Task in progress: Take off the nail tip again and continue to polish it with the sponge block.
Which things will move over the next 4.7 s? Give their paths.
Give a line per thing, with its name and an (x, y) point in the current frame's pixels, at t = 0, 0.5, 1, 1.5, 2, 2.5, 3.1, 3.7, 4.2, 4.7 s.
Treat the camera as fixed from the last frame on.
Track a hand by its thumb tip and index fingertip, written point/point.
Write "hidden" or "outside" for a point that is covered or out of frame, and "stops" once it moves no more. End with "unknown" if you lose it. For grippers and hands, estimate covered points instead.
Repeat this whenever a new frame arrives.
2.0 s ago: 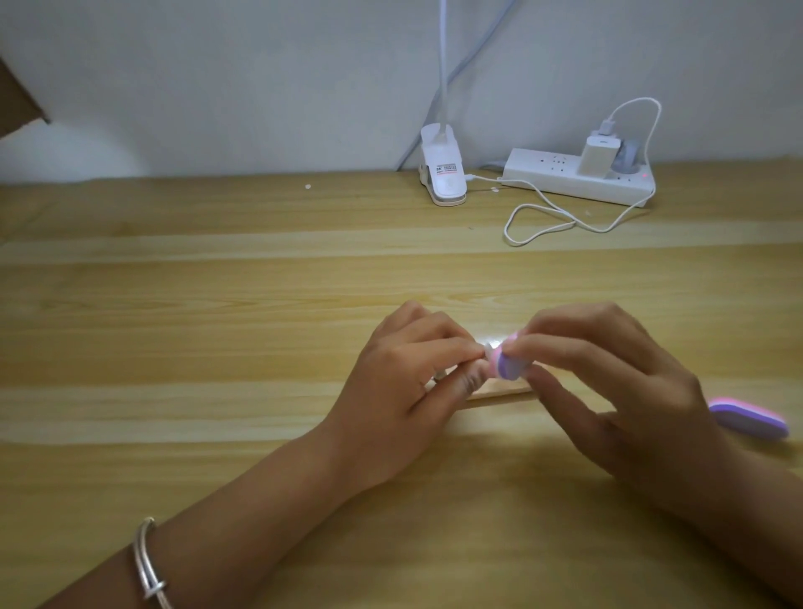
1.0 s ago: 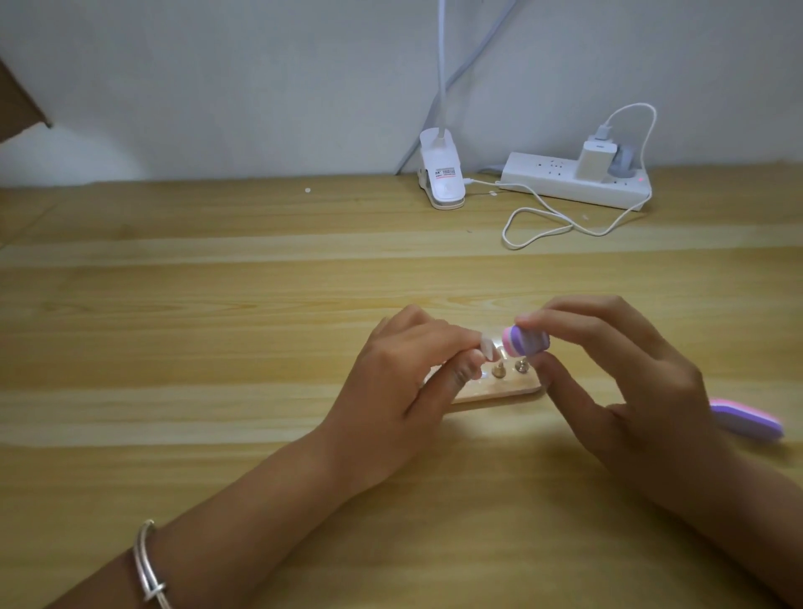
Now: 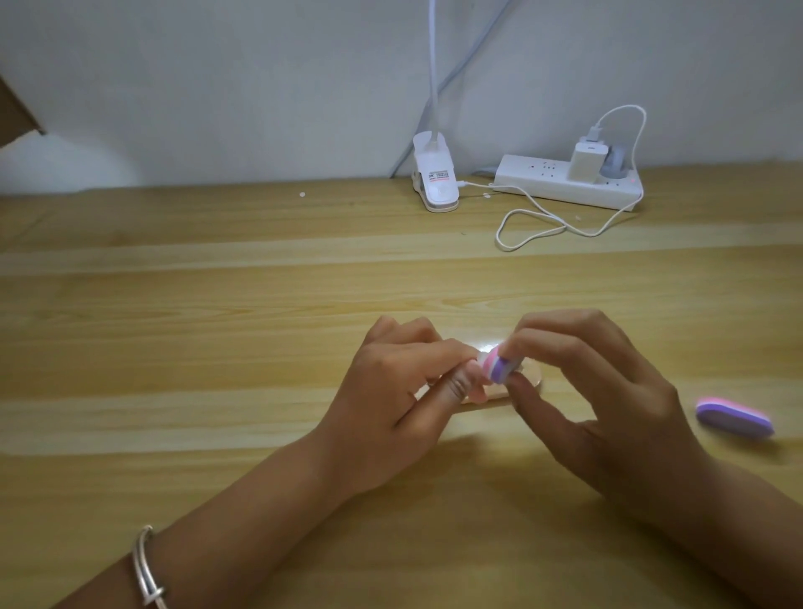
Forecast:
pink and purple sponge block: (501, 364) (521, 367) (512, 373) (499, 394) (496, 399) (481, 410) (489, 397) (475, 402) (543, 326) (504, 378)
clear nail tip on a metal holder: (481, 362) (483, 371) (485, 375) (480, 377) (480, 376) (479, 374) (482, 368) (479, 365) (494, 377) hidden
left hand: (476, 357)/(487, 382) (475, 359)/(482, 407) (479, 373)/(464, 417) (481, 374)/(462, 408) (482, 376)/(464, 410) (482, 372)/(466, 409) (482, 371)/(475, 416) (482, 365)/(477, 412) (490, 370)/(478, 413) (502, 371)/(485, 419)
right hand: (514, 363)/(507, 351) (532, 369)/(526, 346) (527, 372)/(507, 349) (518, 380)/(495, 366) (519, 384)/(493, 374) (509, 387)/(483, 377) (514, 382)/(491, 369) (506, 383)/(482, 372) (559, 330)/(541, 307) (526, 367)/(501, 353)

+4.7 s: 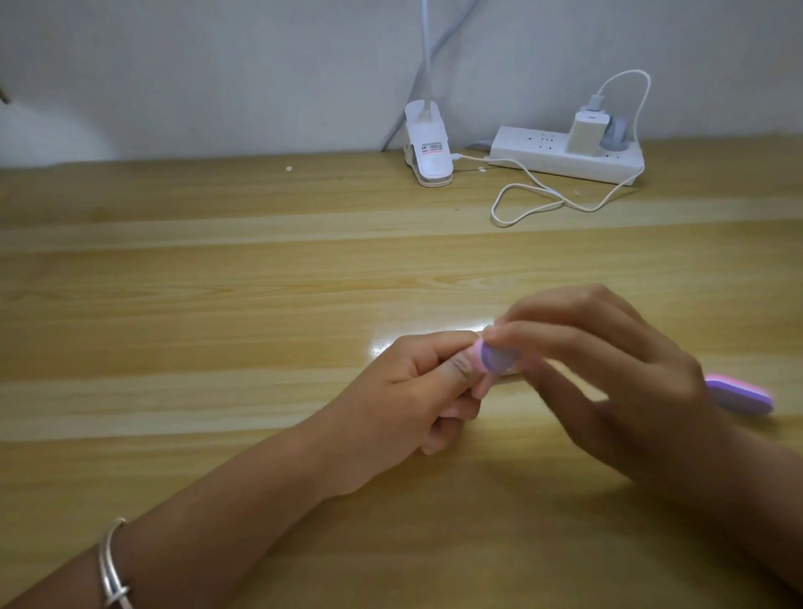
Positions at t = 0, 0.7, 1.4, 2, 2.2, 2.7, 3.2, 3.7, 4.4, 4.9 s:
pink and purple sponge block: (498, 355) (508, 349) (484, 382) (488, 368) (553, 293) (483, 380) (514, 344) (506, 363) (516, 342) (502, 352)
clear nail tip on a metal holder: hidden hidden hidden hidden (502, 357) (490, 345) (479, 334) (488, 345) (499, 362) (494, 355)
left hand: (495, 349)/(478, 398) (484, 353)/(488, 396) (481, 356)/(483, 398) (494, 359)/(495, 404) (505, 372)/(511, 384) (493, 366)/(507, 352) (484, 348)/(495, 360) (483, 359)/(503, 375) (497, 376)/(502, 398) (484, 366)/(497, 373)
right hand: (521, 344)/(495, 330) (531, 349)/(505, 326) (519, 361)/(484, 346) (526, 349)/(491, 332) (567, 303)/(550, 274) (523, 358)/(490, 335) (535, 333)/(506, 316) (535, 342)/(503, 325) (537, 337)/(509, 315) (528, 343)/(498, 327)

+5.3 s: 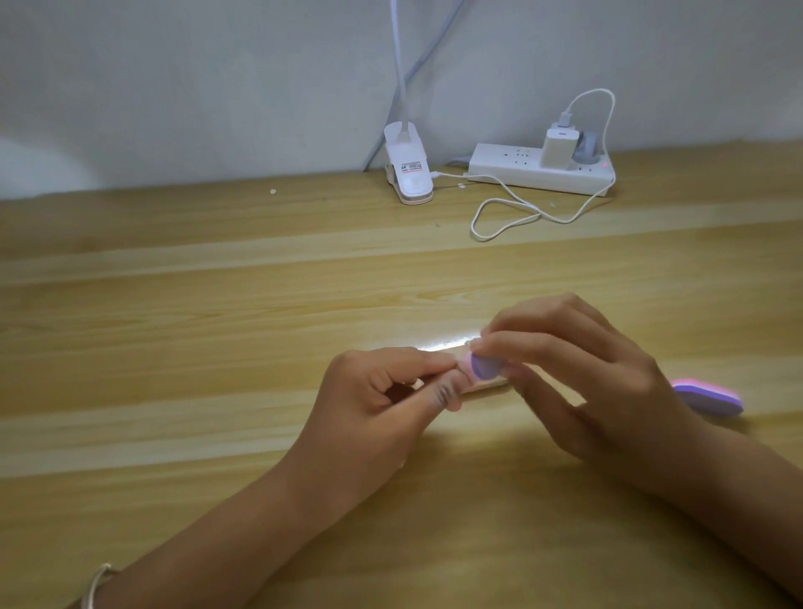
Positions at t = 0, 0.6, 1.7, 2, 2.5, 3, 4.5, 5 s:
pink and purple sponge block: (484, 364) (486, 358) (462, 401) (465, 396) (461, 415) (480, 365) (495, 344) (505, 330)
clear nail tip on a metal holder: (466, 366) (459, 358) (449, 376) (447, 373) hidden hidden (465, 360) (462, 366)
left hand: (467, 379)/(477, 384) (459, 373)/(486, 377) (451, 387)/(439, 431) (451, 386)/(443, 425) (454, 399)/(446, 433) (455, 367)/(481, 372) (465, 376)/(481, 367) (453, 369)/(470, 404)
right hand: (510, 353)/(481, 341) (504, 353)/(480, 335) (491, 379)/(457, 364) (492, 375)/(462, 360) (486, 387)/(455, 372) (504, 355)/(473, 334) (510, 345)/(487, 325) (527, 331)/(501, 312)

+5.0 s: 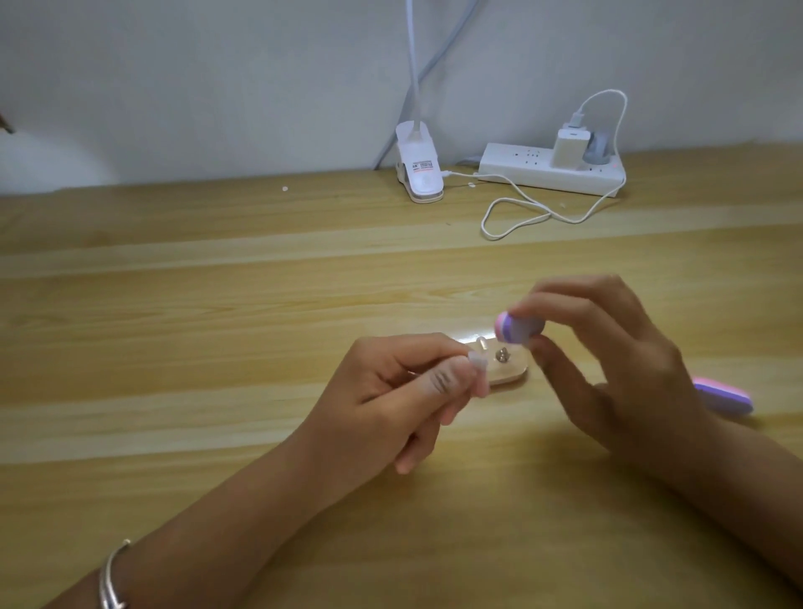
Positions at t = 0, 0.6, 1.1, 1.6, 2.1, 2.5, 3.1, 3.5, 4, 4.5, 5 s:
pink and purple sponge block: (518, 326) (525, 319) (514, 321) (507, 327) (502, 332) (502, 333) (531, 342) (544, 353) (579, 353) (571, 339) (498, 355)
clear nail tip on a metal holder: (477, 360) (460, 360) (431, 320) (450, 346) stops
left hand: (468, 363)/(484, 397) (449, 359)/(448, 397) (447, 327)/(453, 327) (472, 357)/(460, 345) (464, 355)/(459, 354) (477, 366)/(462, 345) (475, 378)/(456, 358) (480, 376)/(459, 348) (485, 360)/(486, 316) (477, 361)/(485, 361) (477, 366)/(491, 352)
right hand: (539, 327)/(515, 308) (539, 320)/(516, 303) (528, 328)/(514, 308) (520, 331)/(508, 310) (516, 336)/(503, 316) (518, 336)/(503, 317) (501, 354)/(492, 333) (489, 359)/(488, 340) (487, 393)/(489, 345) (572, 352)/(496, 313) (508, 358)/(479, 330)

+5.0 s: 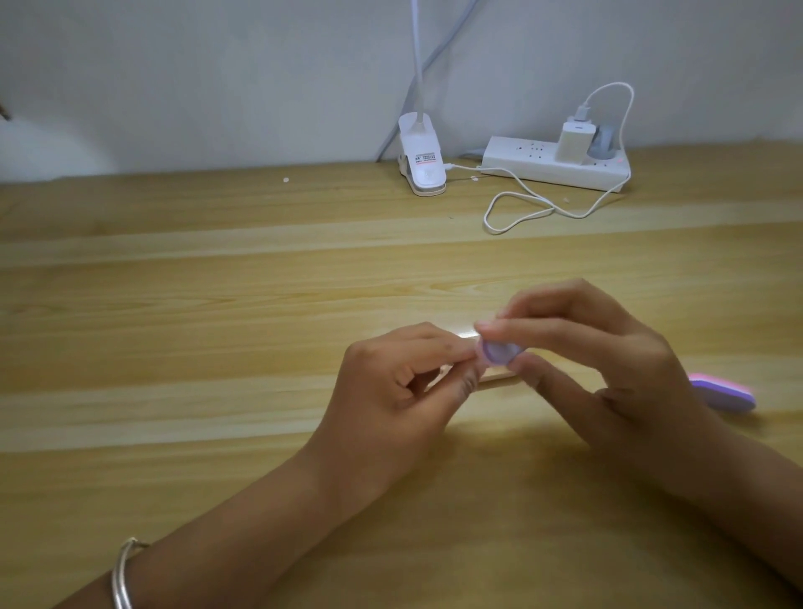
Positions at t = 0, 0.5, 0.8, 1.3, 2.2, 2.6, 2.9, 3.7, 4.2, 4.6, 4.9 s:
pink and purple sponge block: (501, 349) (505, 344) (496, 349) (489, 349) (494, 345) (484, 369) (487, 372) (505, 354) (515, 326) (491, 353) (509, 348)
left hand: (480, 360)/(494, 346) (474, 357)/(490, 342) (469, 355)/(485, 343) (465, 352)/(481, 338) (478, 349)/(491, 342) (475, 356)/(498, 348) (480, 365)/(503, 365) (466, 352)/(492, 383) (462, 341)/(465, 390) (463, 347)/(462, 391) (470, 352)/(470, 399)
right hand: (511, 352)/(482, 323) (521, 339)/(494, 313) (521, 341)/(483, 327) (515, 341)/(477, 329) (519, 337)/(489, 314) (512, 350)/(481, 329) (511, 353)/(487, 332) (518, 344)/(509, 310) (531, 333)/(519, 309) (521, 345)/(493, 324) (527, 340)/(502, 320)

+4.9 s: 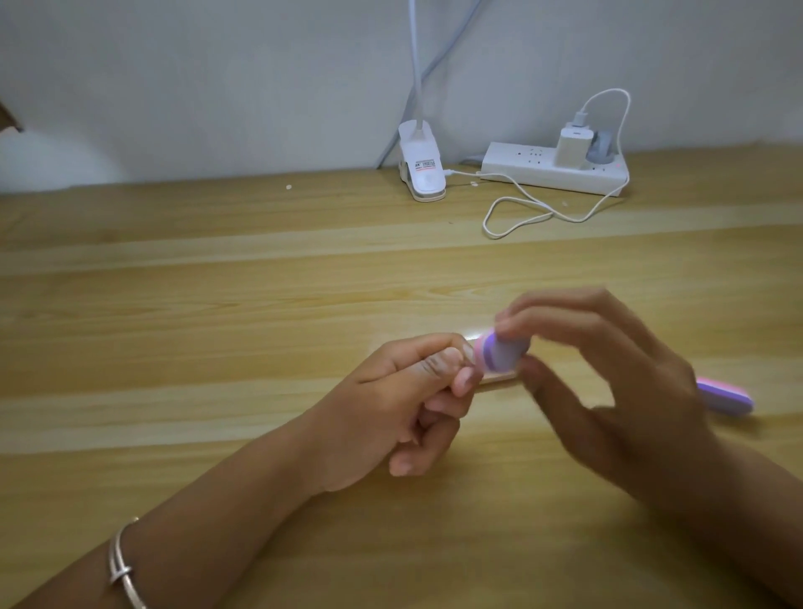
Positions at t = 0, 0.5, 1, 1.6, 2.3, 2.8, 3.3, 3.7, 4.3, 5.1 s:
pink and purple sponge block: (503, 350) (508, 346) (484, 401) (464, 409) (487, 381) (481, 403) (494, 366) (494, 364) (479, 386) (504, 348)
clear nail tip on a metal holder: (468, 353) (471, 360) (474, 370) (472, 367) (470, 363) (468, 361) (469, 362) hidden hidden (485, 370)
left hand: (465, 354)/(465, 401) (469, 358)/(462, 402) (473, 376)/(475, 423) (477, 368)/(473, 412) (475, 363)/(468, 404) (472, 363)/(466, 413) (472, 364)/(465, 404) (477, 362)/(473, 408) (473, 375)/(496, 381) (475, 378)/(494, 374)
right hand: (522, 342)/(496, 323) (525, 346)/(503, 332) (512, 375)/(482, 370) (500, 385)/(465, 370) (512, 369)/(481, 355) (508, 379)/(483, 360) (520, 355)/(491, 340) (521, 348)/(488, 335) (520, 360)/(481, 349) (536, 335)/(502, 327)

